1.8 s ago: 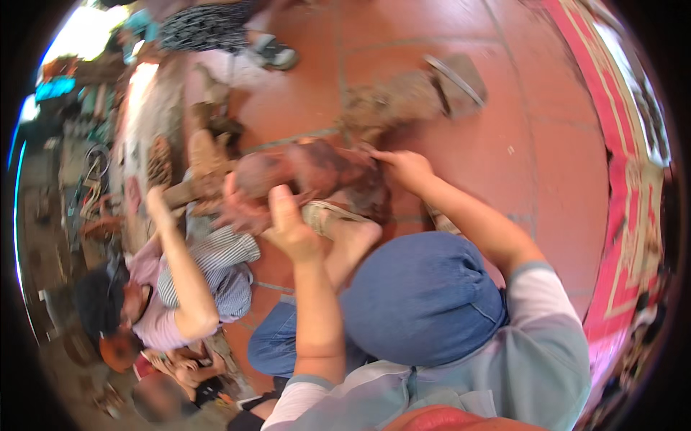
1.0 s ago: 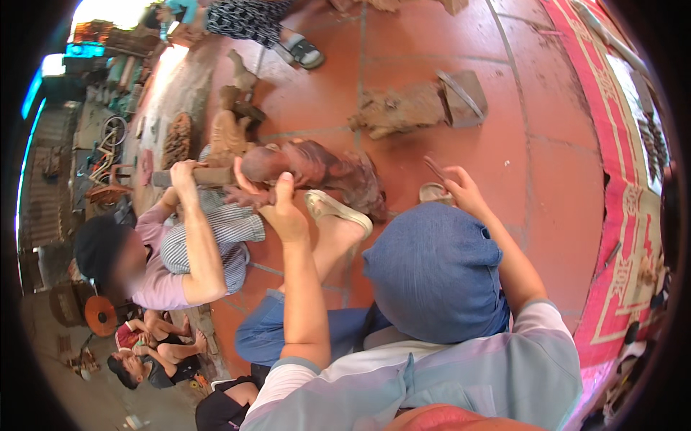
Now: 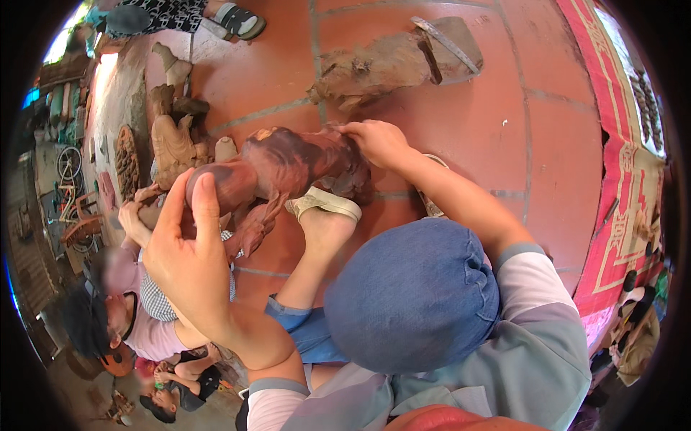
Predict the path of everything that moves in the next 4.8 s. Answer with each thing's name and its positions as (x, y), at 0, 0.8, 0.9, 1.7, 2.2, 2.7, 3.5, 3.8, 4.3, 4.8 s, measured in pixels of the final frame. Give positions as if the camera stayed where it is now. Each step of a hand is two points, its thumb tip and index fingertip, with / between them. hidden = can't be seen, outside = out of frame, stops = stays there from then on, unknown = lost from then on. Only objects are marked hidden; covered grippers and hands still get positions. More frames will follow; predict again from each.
reddish-brown carved wooden statue: (287, 164) (286, 167) (288, 167) (309, 156) (302, 154) (303, 158) (299, 158) (302, 158) (295, 164) (291, 164)
small roll of brown sandpaper: (339, 128) (386, 145) (394, 141) (321, 116) (320, 116) (334, 120) (334, 121) (362, 125) (390, 123) (386, 120)
left hand: (200, 184)/(185, 181) (220, 185)/(193, 171) (220, 186)/(194, 171) (237, 128)/(230, 144) (229, 130)/(226, 146) (227, 133)/(225, 150) (225, 137)/(223, 152) (226, 135)/(223, 154) (207, 156)/(211, 167) (204, 158)/(208, 164)
right hand: (349, 134)/(341, 130) (400, 147)/(393, 140) (413, 147)/(407, 140) (346, 127)/(338, 119) (345, 124)/(333, 115) (357, 132)/(348, 122) (359, 133)/(352, 127) (385, 134)/(381, 128) (409, 135)/(405, 129) (395, 127)/(392, 120)

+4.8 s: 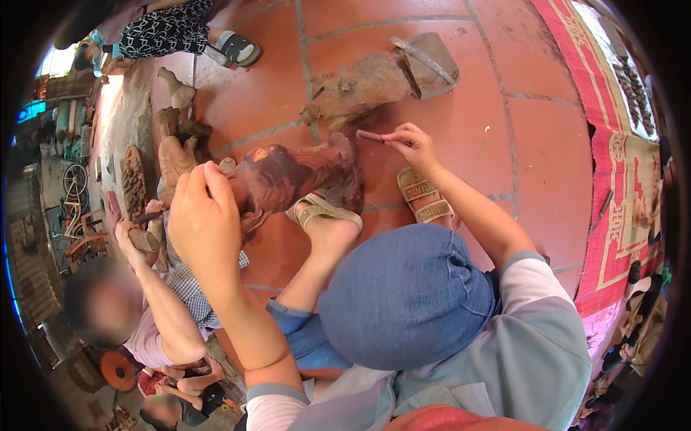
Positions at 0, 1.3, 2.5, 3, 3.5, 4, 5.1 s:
reddish-brown carved wooden statue: (283, 177) (362, 174) (340, 172) (325, 163) (325, 163) (325, 163) (309, 198)
small roll of brown sandpaper: (371, 136) (393, 161) hidden (662, 239) (577, 142) (538, 105) (395, 137)
left hand: (206, 166)/(210, 173) (334, 147)/(321, 160) (289, 107)/(272, 105) (242, 237)/(200, 228) (221, 272)/(174, 225) (273, 241)/(238, 151) (160, 188)/(192, 143)
right hand: (380, 143)/(377, 135) (407, 175)/(408, 170) (509, 196)/(507, 184) (653, 248)/(659, 231) (588, 153)/(574, 110) (540, 117)/(537, 95) (405, 151)/(401, 142)

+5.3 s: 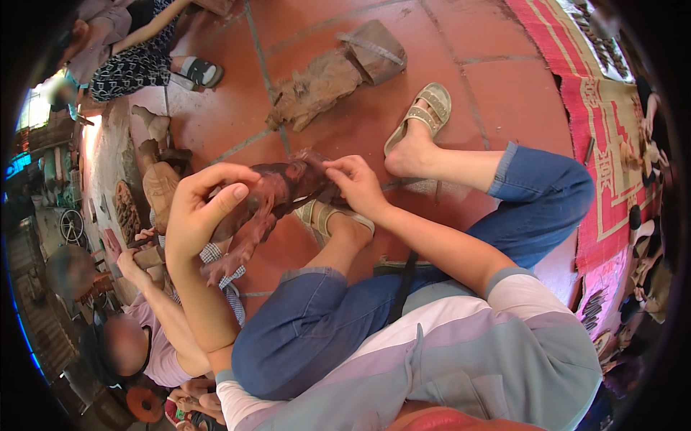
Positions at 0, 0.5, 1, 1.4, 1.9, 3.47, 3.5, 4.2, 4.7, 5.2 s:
small roll of brown sandpaper: (315, 162) (285, 164) (293, 168) (292, 164) (293, 167) (287, 168) (285, 174) (292, 166) (287, 164) (286, 171)
left hand: (242, 187)/(249, 183) (218, 211)/(226, 221) (198, 258)/(228, 257) (197, 257)/(229, 255) (188, 253)/(224, 250) (181, 252)/(217, 248) (181, 254)/(216, 250) (170, 248)/(207, 235) (163, 244)/(198, 230) (173, 243)/(206, 229)
right hand: (331, 169)/(328, 164) (301, 170)/(301, 167) (308, 177)/(303, 171) (304, 171)/(301, 169) (304, 172)/(301, 166) (302, 179)/(301, 176) (300, 184)/(300, 181) (301, 182)/(299, 181) (299, 175)/(298, 175) (297, 186)/(295, 186)

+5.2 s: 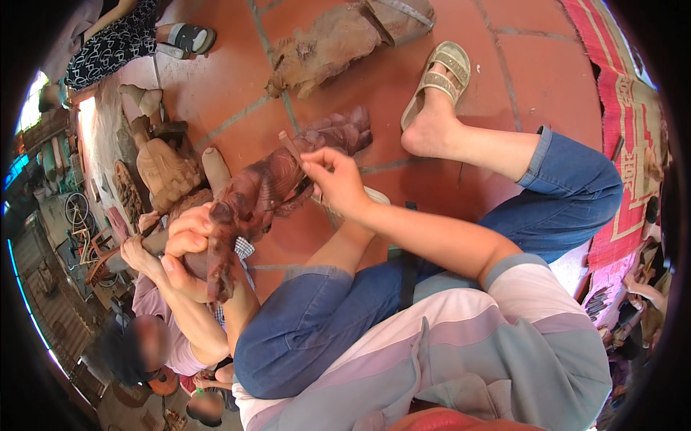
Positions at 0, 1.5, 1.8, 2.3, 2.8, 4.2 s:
small roll of brown sandpaper: (292, 148) (296, 144) (285, 149) (287, 152) (280, 136) (300, 148)
right hand: (305, 165)/(302, 164) (312, 157)/(308, 153) (302, 163)/(300, 160) (303, 171)/(301, 171) (297, 146)/(297, 144) (319, 153)/(316, 149)

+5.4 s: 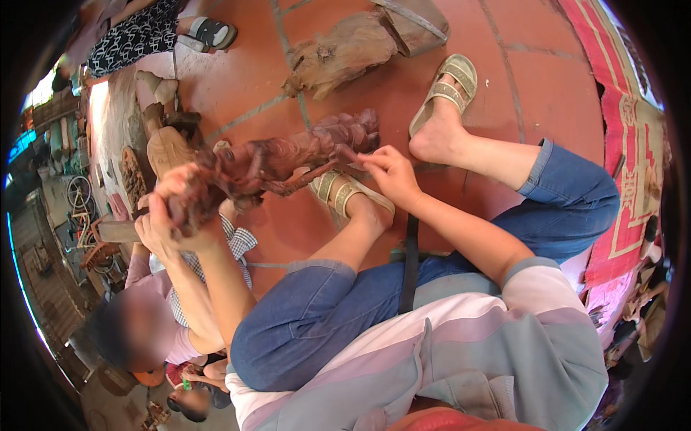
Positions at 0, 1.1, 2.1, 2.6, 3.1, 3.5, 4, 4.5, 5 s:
reddish-brown carved wooden statue: (275, 162) (248, 140) (246, 151) (250, 148) (249, 150) (255, 153) (248, 152) (253, 153) (257, 156)
small roll of brown sandpaper: (350, 155) (283, 119) (331, 136) (328, 110) (321, 119) (339, 145) (316, 109) (334, 125) (335, 121)
left hand: (158, 206)/(173, 177) (140, 150)/(157, 129) (145, 167)/(157, 145) (148, 161)/(155, 143) (150, 166)/(161, 140) (147, 162)/(157, 140) (150, 161)/(162, 144) (155, 167)/(162, 152) (154, 169)/(171, 142)
right hand: (366, 166)/(361, 157) (307, 125)/(300, 121) (341, 132)/(340, 129) (345, 114)/(342, 109) (334, 121)/(336, 120) (351, 139)/(353, 137) (333, 122)/(336, 119) (348, 125)/(349, 122) (350, 122)/(348, 116)

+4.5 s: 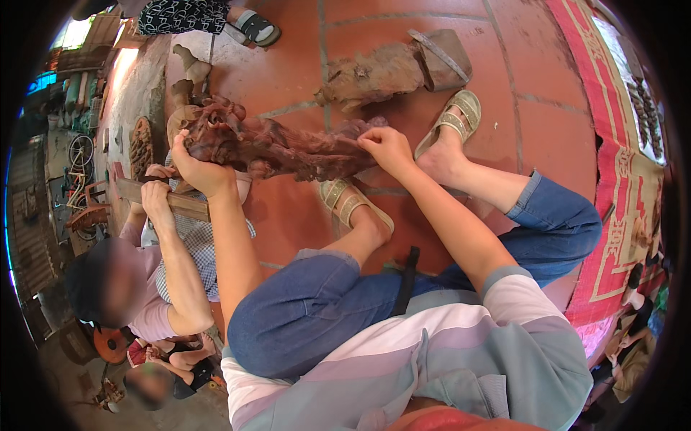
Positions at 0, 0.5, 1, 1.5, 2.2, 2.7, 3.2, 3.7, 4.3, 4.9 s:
reddish-brown carved wooden statue: (275, 149) (284, 149) (292, 152) (306, 165) (301, 165) (297, 170) (307, 166) (310, 163) (297, 149) (302, 151)
small roll of brown sandpaper: (350, 140) (351, 136) (333, 118) (340, 120) (343, 144) (366, 155) (372, 154) (395, 131) (362, 162) (357, 147)
left hand: (180, 139)/(189, 127) (182, 138)/(206, 117) (197, 143)/(229, 125) (202, 172)/(240, 165) (197, 175)/(239, 163) (210, 173)/(247, 170) (211, 159)/(246, 173) (202, 165)/(232, 163) (201, 135)/(231, 158) (201, 129)/(239, 147)
right hand: (363, 142)/(364, 140) (365, 140)/(364, 134) (350, 126)/(348, 121) (357, 133)/(356, 125) (355, 159)/(353, 158) (380, 160)/(376, 152) (378, 161)/(374, 152) (401, 147)/(399, 138) (377, 170)/(368, 160) (369, 167)/(362, 149)

